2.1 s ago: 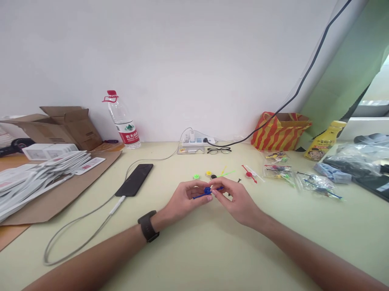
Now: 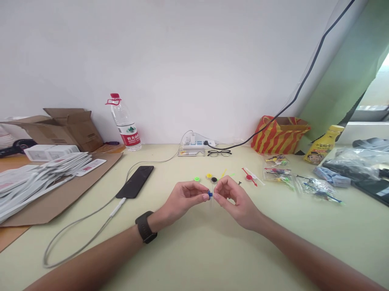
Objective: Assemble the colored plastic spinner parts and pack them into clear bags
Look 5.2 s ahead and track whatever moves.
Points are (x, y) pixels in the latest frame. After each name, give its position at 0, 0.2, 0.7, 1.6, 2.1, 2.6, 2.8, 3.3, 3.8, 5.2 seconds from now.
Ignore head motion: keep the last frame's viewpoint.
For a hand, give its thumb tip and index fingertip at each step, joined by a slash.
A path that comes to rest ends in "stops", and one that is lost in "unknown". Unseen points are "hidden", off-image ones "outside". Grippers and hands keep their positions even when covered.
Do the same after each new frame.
blue plastic spinner: (210, 195) (211, 195) (212, 197) (240, 175) stops
black spinner arrow: (239, 183) (239, 183) (239, 183) (234, 191) (227, 181) (215, 188) (217, 187) (207, 193) (208, 193) (209, 196)
black spinner base disc: (214, 179) (214, 179) (214, 179) (214, 179) (214, 179) (214, 179) (207, 197) stops
left hand: (209, 198)/(210, 194) (210, 198)/(210, 195) (212, 202)/(211, 192) (197, 192)/(201, 183) (199, 196)/(204, 187) (205, 201)/(208, 190) (208, 201)/(209, 196) (213, 201)/(216, 193) (212, 199)/(216, 194) (207, 197)/(208, 193)
right hand: (215, 194)/(218, 194) (213, 197)/(215, 195) (213, 197)/(212, 185) (238, 190)/(236, 194) (228, 182)/(224, 183) (219, 187)/(216, 192) (218, 185)/(216, 189) (213, 192)/(211, 191) (218, 194)/(210, 192) (216, 189)/(214, 183)

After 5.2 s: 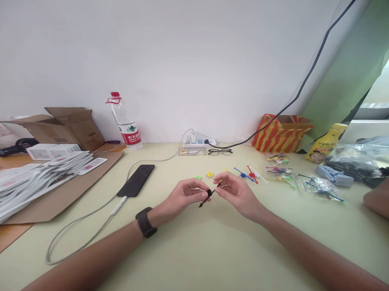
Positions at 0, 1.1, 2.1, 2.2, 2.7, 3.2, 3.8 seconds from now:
black spinner arrow: (210, 195) (211, 192) (212, 194) (211, 194) (210, 191) (213, 198) (241, 182)
left hand: (208, 195)/(209, 192) (209, 193)/(209, 190) (210, 193)/(211, 193) (210, 193)/(210, 193) (208, 191)/(209, 191) (212, 197)/(213, 196) (199, 190)/(200, 177)
right hand: (217, 188)/(215, 182) (215, 192)/(219, 193) (223, 194)/(219, 177) (225, 193)/(223, 176) (221, 190)/(223, 186) (214, 199)/(213, 196) (245, 184)/(239, 183)

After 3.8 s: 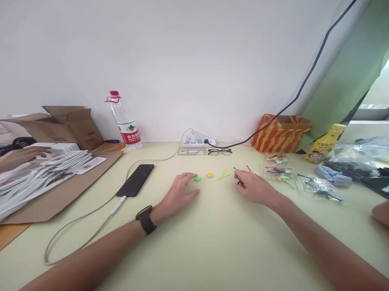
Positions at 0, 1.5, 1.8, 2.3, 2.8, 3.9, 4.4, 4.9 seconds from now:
black spinner arrow: (241, 182) (253, 181) stops
green spinner arrow: (227, 175) (214, 189) (208, 195) (210, 193) (210, 194) (210, 191) (212, 193) (212, 195)
green spinner base disc: (197, 178) (208, 194) (210, 196) (208, 193) (207, 194) (209, 189) (211, 192) (211, 193)
left hand: (199, 190)/(200, 177) (213, 199)/(211, 196) (214, 202)/(214, 195) (211, 198)/(213, 194) (209, 198)/(209, 197) (210, 191)/(207, 189) (211, 194)/(208, 191) (212, 196)/(209, 193)
right hand: (244, 184)/(239, 183) (218, 191)/(219, 196) (217, 194)/(211, 197) (217, 197)/(215, 198) (217, 196)/(216, 199) (225, 180)/(219, 182) (216, 191)/(218, 190) (215, 193)/(218, 192)

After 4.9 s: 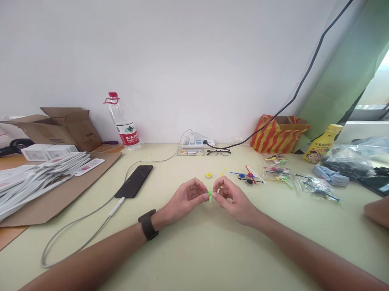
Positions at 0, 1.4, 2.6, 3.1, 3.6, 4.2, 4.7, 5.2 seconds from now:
green spinner arrow: (210, 196) (210, 195) hidden hidden (243, 183) stops
green spinner base disc: (209, 194) (209, 194) hidden hidden (240, 181) stops
yellow spinner arrow: (222, 172) (222, 172) (222, 172) (217, 183) (212, 199) (220, 176) (220, 178) (215, 187)
yellow spinner base disc: (208, 175) (208, 175) (208, 175) (208, 175) (208, 175) (208, 175) (207, 177) (204, 194)
left hand: (210, 197)/(207, 194) (209, 196)/(206, 194) (209, 198)/(208, 192) (207, 197)/(207, 189) (207, 199)/(207, 201) (201, 190)/(200, 184) (201, 191)/(200, 183) (206, 197)/(203, 194)
right hand: (214, 194)/(216, 193) (214, 196)/(215, 191) (241, 179)/(233, 177) (226, 188)/(216, 188) (218, 193)/(211, 196) (229, 178)/(223, 181) (229, 183)/(223, 185) (229, 187)/(225, 191)

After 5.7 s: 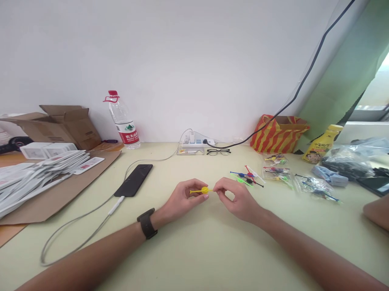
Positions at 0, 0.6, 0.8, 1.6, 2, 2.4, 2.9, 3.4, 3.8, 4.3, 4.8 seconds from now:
blue plastic spinner: (242, 175) (242, 175) (242, 175) (242, 175) (242, 175) (242, 175) (242, 175) (242, 175) (241, 174) (211, 189) (207, 191)
green spinner arrow: (243, 182) (243, 182) (243, 182) (243, 182) (243, 182) (243, 182) (243, 182) (243, 182) (243, 182) (210, 197) (218, 200)
green spinner base disc: (240, 179) (240, 179) (240, 179) (240, 179) (240, 179) (240, 179) (240, 179) (240, 179) (240, 179) (208, 196) (214, 198)
yellow spinner arrow: (205, 191) (207, 193) (207, 197) (210, 200) (208, 190) (209, 192) (213, 199) (209, 191) (214, 192) (213, 200) (210, 202)
yellow spinner base disc: (205, 190) (205, 193) (205, 198) (209, 194) (207, 189) (208, 191) (210, 194) (211, 194) (212, 193) (213, 199) (206, 198)
red plastic spinner: (250, 175) (250, 175) (250, 175) (250, 175) (250, 175) (250, 175) (250, 175) (250, 175) (236, 182) (220, 191) (216, 189)
left hand: (209, 196)/(210, 190) (206, 198)/(208, 194) (206, 201)/(207, 199) (210, 197)/(210, 194) (207, 192)/(206, 189) (208, 194)/(207, 191) (210, 200)/(207, 196) (208, 197)/(202, 188) (207, 199)/(206, 200) (204, 194)/(205, 188) (213, 205)/(215, 191)
right hand: (220, 193)/(214, 196) (217, 197)/(212, 202) (216, 198)/(212, 204) (223, 186)/(216, 176) (223, 185)/(217, 175) (216, 188)/(217, 188) (212, 195)/(212, 193) (216, 194)/(213, 188) (240, 172)/(245, 171) (217, 195)/(208, 188) (228, 160)/(225, 155)

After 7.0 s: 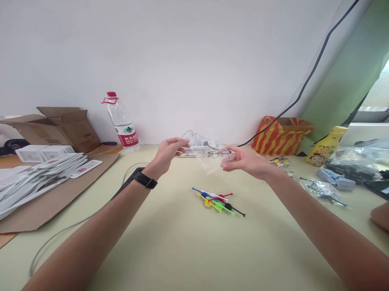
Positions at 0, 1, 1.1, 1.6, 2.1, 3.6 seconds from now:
clear plastic bag: (207, 151) (209, 150) (207, 147) (214, 154) (215, 144) (209, 145)
left hand: (191, 142)/(189, 146) (215, 159)/(214, 158) (215, 160)/(213, 162) (206, 148)/(203, 152) (208, 142)/(212, 141) (201, 138)/(201, 144)
right hand: (223, 167)/(220, 153) (219, 154)/(221, 151) (219, 156)/(220, 151) (227, 154)/(226, 151) (217, 164)/(213, 160) (231, 164)/(205, 161)

